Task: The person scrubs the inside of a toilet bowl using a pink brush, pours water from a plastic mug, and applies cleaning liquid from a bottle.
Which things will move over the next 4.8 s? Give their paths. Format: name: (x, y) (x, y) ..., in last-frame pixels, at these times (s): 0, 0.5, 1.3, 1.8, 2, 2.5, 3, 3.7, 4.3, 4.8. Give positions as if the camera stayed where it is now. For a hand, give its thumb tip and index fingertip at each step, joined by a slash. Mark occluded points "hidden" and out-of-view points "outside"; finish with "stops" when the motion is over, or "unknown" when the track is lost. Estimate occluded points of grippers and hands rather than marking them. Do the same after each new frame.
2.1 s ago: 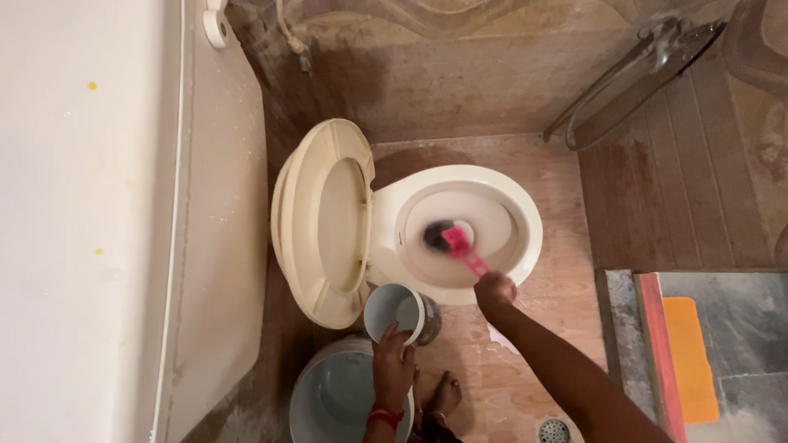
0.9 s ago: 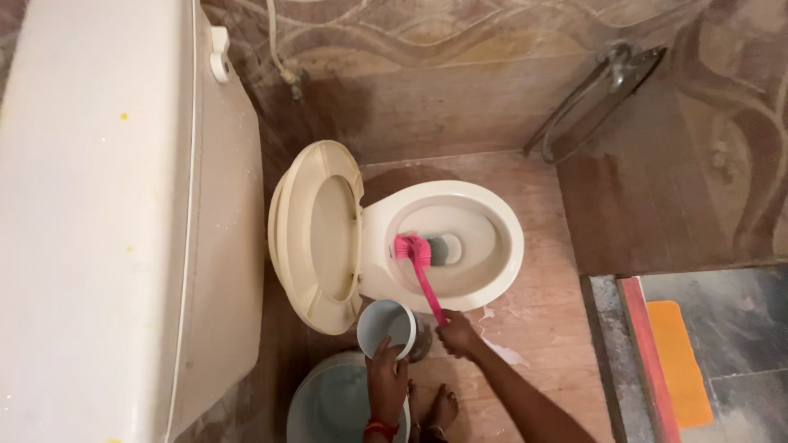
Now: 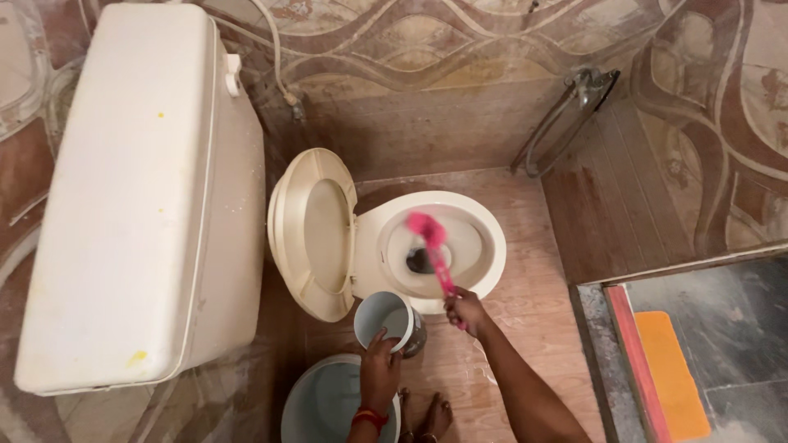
pink toilet brush: (436, 256) (467, 276) (466, 279) (462, 286) (457, 289) (450, 297) (467, 250) (465, 267) (466, 269) (453, 249)
dark printed plastic mug: (389, 324) (394, 322) (391, 318) (395, 321) (397, 319) (405, 315) (398, 312) (403, 312) (390, 318) (388, 321)
left hand: (398, 352)/(397, 343) (402, 349)/(402, 340) (402, 345)/(405, 337) (407, 349)/(409, 341) (408, 348)/(410, 337) (415, 343)/(415, 336) (408, 339)/(409, 330) (413, 338)/(414, 333) (403, 345)/(402, 337) (398, 350)/(402, 339)
right hand: (448, 302)/(444, 296) (491, 303)/(494, 299) (487, 303)/(490, 301) (501, 311)/(497, 309) (486, 315)/(485, 311) (471, 323)/(476, 321) (482, 294)/(485, 279) (453, 286)/(458, 291) (466, 311)/(467, 310) (452, 291)/(451, 291)

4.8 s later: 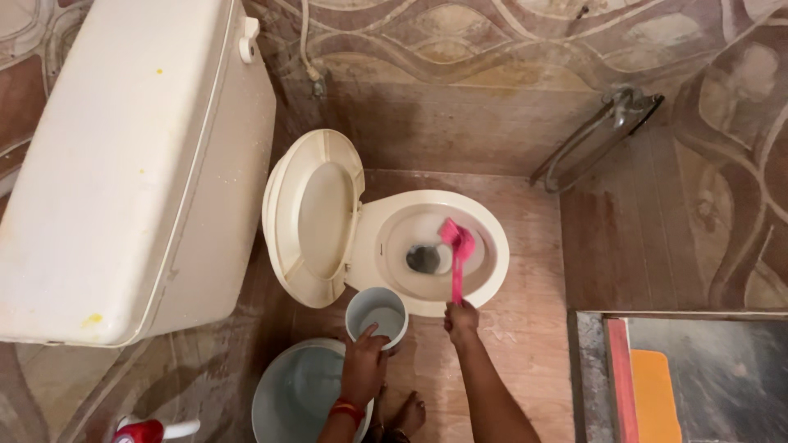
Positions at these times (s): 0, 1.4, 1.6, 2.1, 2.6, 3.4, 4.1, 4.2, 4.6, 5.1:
pink toilet brush: (458, 257) (457, 252) (470, 265) (420, 274) (463, 286) (473, 263) (471, 278) (457, 274) (420, 245) (394, 281)
dark printed plastic mug: (377, 320) (374, 321) (376, 322) (378, 323) (390, 321) (385, 322) (370, 327) (366, 329) (356, 344) (336, 360)
left hand: (382, 352)/(388, 341) (381, 353)/(385, 346) (382, 352)/(387, 343) (385, 352)/(390, 343) (395, 351)/(399, 345) (391, 351)/(394, 345) (376, 357)/(380, 349) (376, 355)/(377, 349) (367, 372)/(371, 366) (347, 389)/(349, 380)
right hand: (449, 300)/(448, 300) (444, 302)/(455, 294) (449, 320)/(462, 314) (427, 322)/(432, 314) (460, 326)/(464, 323) (467, 325)/(474, 313) (449, 335)/(451, 333) (446, 340)/(451, 331) (432, 312)/(439, 294) (422, 352)/(421, 337)

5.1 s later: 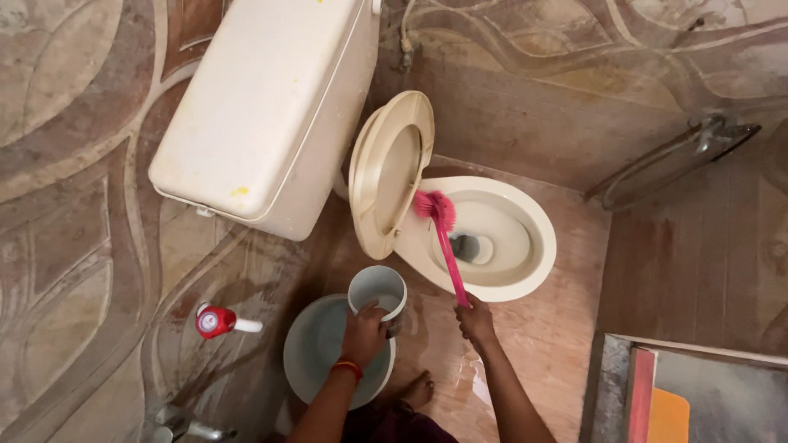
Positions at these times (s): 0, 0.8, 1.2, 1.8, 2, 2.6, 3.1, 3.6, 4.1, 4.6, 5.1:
pink toilet brush: (443, 239) (512, 230) (509, 225) (474, 222) (502, 229) (516, 223) (494, 225) (468, 260) (452, 244) (454, 241) (467, 229)
dark printed plastic mug: (378, 295) (390, 313) (365, 324) (354, 362) (364, 357) (353, 375) (378, 352) (384, 397) (437, 313) (437, 280) (458, 310)
left hand: (384, 322)/(386, 316) (393, 340)/(397, 333) (386, 336)/(377, 333) (387, 374)/(377, 371) (385, 369)/(381, 362) (387, 375)/(384, 373) (390, 359)/(388, 360) (399, 408)/(394, 408) (443, 308)/(434, 306) (456, 294)/(450, 297) (460, 301)/(449, 302)
right hand: (457, 308)/(457, 295) (502, 320)/(512, 305) (505, 309)/(511, 293) (491, 297)/(492, 284) (496, 304)/(500, 296) (521, 317)/(527, 302) (515, 317)/(519, 300) (522, 317)/(519, 302) (517, 275)/(508, 260) (535, 264)/(521, 252) (548, 226)/(533, 215)

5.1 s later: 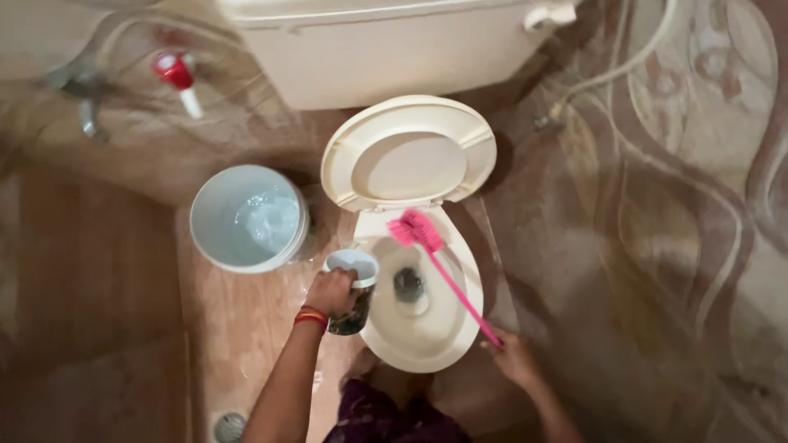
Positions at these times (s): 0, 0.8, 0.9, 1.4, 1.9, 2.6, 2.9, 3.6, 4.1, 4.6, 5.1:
pink toilet brush: (438, 265) (420, 295) (421, 304) (426, 319) (437, 336) (453, 338) (423, 325) (414, 301) (425, 277) (433, 334) (477, 344)
dark printed plastic mug: (350, 290) (348, 410) (362, 406) (348, 374) (367, 408) (371, 373) (362, 373) (343, 375) (350, 361) (363, 375) (401, 397)
left hand: (359, 288)/(353, 279) (362, 409)/(354, 397) (372, 406)/(365, 394) (358, 394)/(350, 388) (398, 425)/(394, 407) (380, 395)/(377, 386) (375, 385)/(369, 382) (359, 387)/(350, 385) (359, 379)/(356, 373) (369, 383)/(368, 366) (438, 404)/(440, 387)
right hand: (485, 342)/(489, 322) (489, 341)/(482, 317) (494, 346)/(485, 322) (495, 359)/(487, 335) (510, 368)/(494, 344) (506, 339)/(507, 336) (467, 354)/(464, 352) (446, 327)/(447, 330) (432, 304)/(432, 305) (487, 343)/(481, 339) (548, 364)/(544, 362)

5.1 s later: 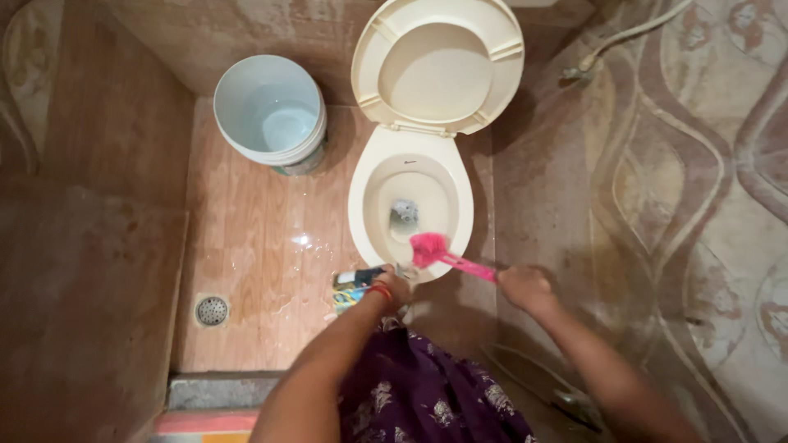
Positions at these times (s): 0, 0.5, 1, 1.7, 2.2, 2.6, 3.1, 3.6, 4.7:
pink toilet brush: (448, 257) (468, 239) (481, 236) (465, 195) (412, 185) (402, 205) (409, 191) (423, 265) (410, 198)
dark printed plastic mug: (366, 292) (398, 227) (384, 257) (349, 213) (343, 235) (325, 236) (330, 243) (336, 242) (323, 239)
left hand: (398, 305)/(404, 293) (399, 253)/(400, 248) (420, 247)/(415, 238) (361, 226)/(356, 225) (354, 244)/(347, 243) (341, 248)/(334, 244) (344, 256)/(337, 253) (351, 257)/(345, 253) (337, 255)/(331, 254)
right hand: (507, 284)/(504, 285) (525, 288)/(519, 281) (513, 295)/(516, 276) (495, 258)/(496, 242) (445, 236)/(438, 226) (446, 246)/(433, 235) (439, 234)/(437, 226) (468, 279)/(460, 271) (421, 226)/(421, 224)

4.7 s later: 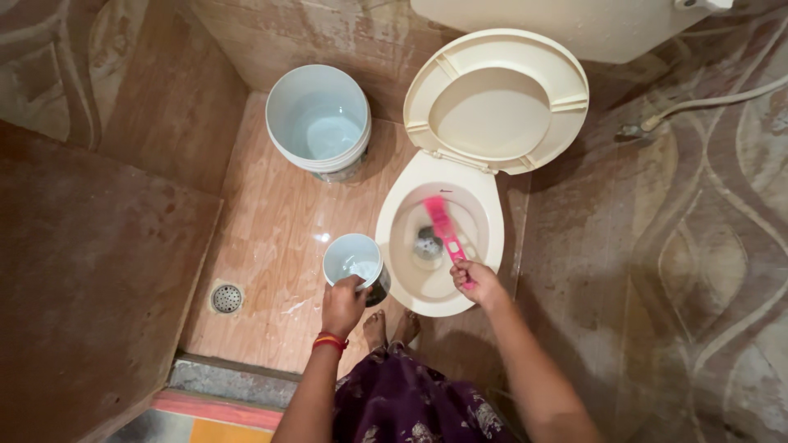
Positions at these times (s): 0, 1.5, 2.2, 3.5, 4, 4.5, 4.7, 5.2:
pink toilet brush: (447, 235) (439, 213) (457, 239) (485, 250) (499, 261) (506, 264) (489, 242) (458, 235)
dark printed plastic mug: (356, 268) (361, 273) (383, 281) (338, 285) (391, 334) (463, 264) (430, 267) (465, 259)
left hand: (368, 287)/(362, 284) (372, 289)/(368, 283) (402, 259)/(394, 248) (369, 299)/(371, 290) (415, 312)/(412, 292) (426, 241)/(434, 242) (411, 251)/(398, 236) (467, 252)/(469, 259)
right hand: (454, 265)/(453, 263) (453, 268)/(452, 258) (478, 305)/(480, 285) (505, 324)/(510, 308) (515, 335)/(520, 320) (516, 332)/(518, 322) (506, 316)/(505, 311) (469, 279)/(460, 269)

